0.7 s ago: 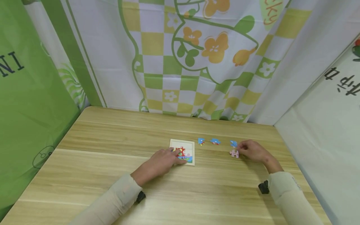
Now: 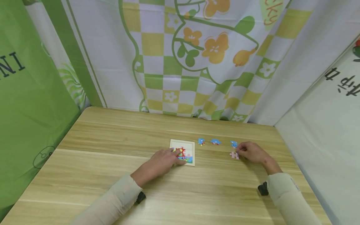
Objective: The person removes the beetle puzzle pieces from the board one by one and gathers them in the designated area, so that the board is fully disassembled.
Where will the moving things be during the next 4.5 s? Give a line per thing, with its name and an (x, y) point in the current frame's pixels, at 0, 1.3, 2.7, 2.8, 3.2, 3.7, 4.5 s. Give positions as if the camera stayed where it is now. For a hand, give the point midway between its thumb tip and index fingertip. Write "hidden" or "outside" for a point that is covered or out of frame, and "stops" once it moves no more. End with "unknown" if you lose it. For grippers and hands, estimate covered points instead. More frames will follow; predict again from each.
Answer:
right hand: (238, 151) (193, 148) (187, 149) stops

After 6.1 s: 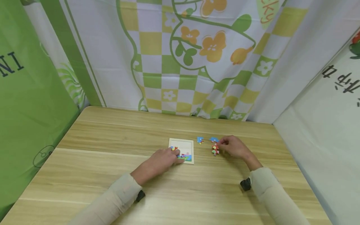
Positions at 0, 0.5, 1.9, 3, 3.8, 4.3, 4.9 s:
blue, red and yellow puzzle piece: (174, 148) (174, 148) (174, 148) (174, 148) (174, 148) (175, 149) (183, 145)
right hand: (219, 145) (219, 146) (215, 144) (183, 151) (183, 151) (182, 149) (190, 144)

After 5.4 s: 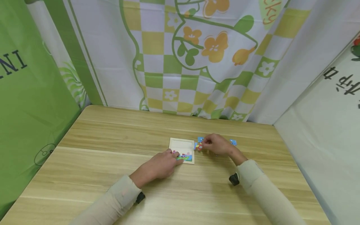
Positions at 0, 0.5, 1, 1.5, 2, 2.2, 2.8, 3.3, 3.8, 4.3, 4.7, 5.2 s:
right hand: (205, 146) (209, 148) (208, 149) (209, 148) (200, 151) (195, 154) (194, 159) (194, 159) (194, 159) (194, 157) (195, 154) (195, 154)

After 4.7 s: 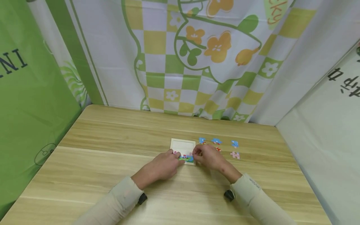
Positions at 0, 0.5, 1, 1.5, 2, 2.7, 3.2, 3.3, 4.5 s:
blue, green and pink corner puzzle piece: (191, 158) (191, 158) (201, 160) (220, 168) (232, 169) (237, 165) stops
right hand: (196, 156) (197, 155) (208, 157) (226, 165) (237, 165) (242, 163) (241, 162) (241, 162) (237, 160)

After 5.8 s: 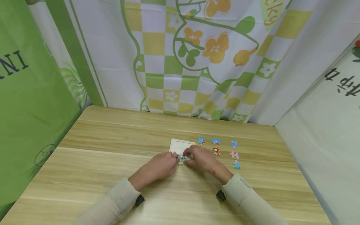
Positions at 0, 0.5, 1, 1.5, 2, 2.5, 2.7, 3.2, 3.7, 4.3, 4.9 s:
green and purple puzzle piece: (182, 159) (181, 159) (181, 159) (180, 159) (181, 158) (182, 159) (186, 158) (203, 162) (215, 164) stops
right hand: (186, 159) (186, 158) (186, 158) (187, 159) (187, 157) (188, 155) (193, 154) (209, 157) (220, 159) stops

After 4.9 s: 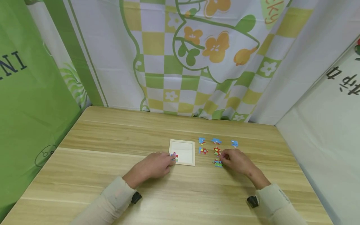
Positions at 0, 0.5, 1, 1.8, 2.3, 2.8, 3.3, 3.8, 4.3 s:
right hand: (223, 159) (222, 159) (211, 158) (182, 158) (181, 158) (182, 159) (182, 159) (180, 156) (182, 155)

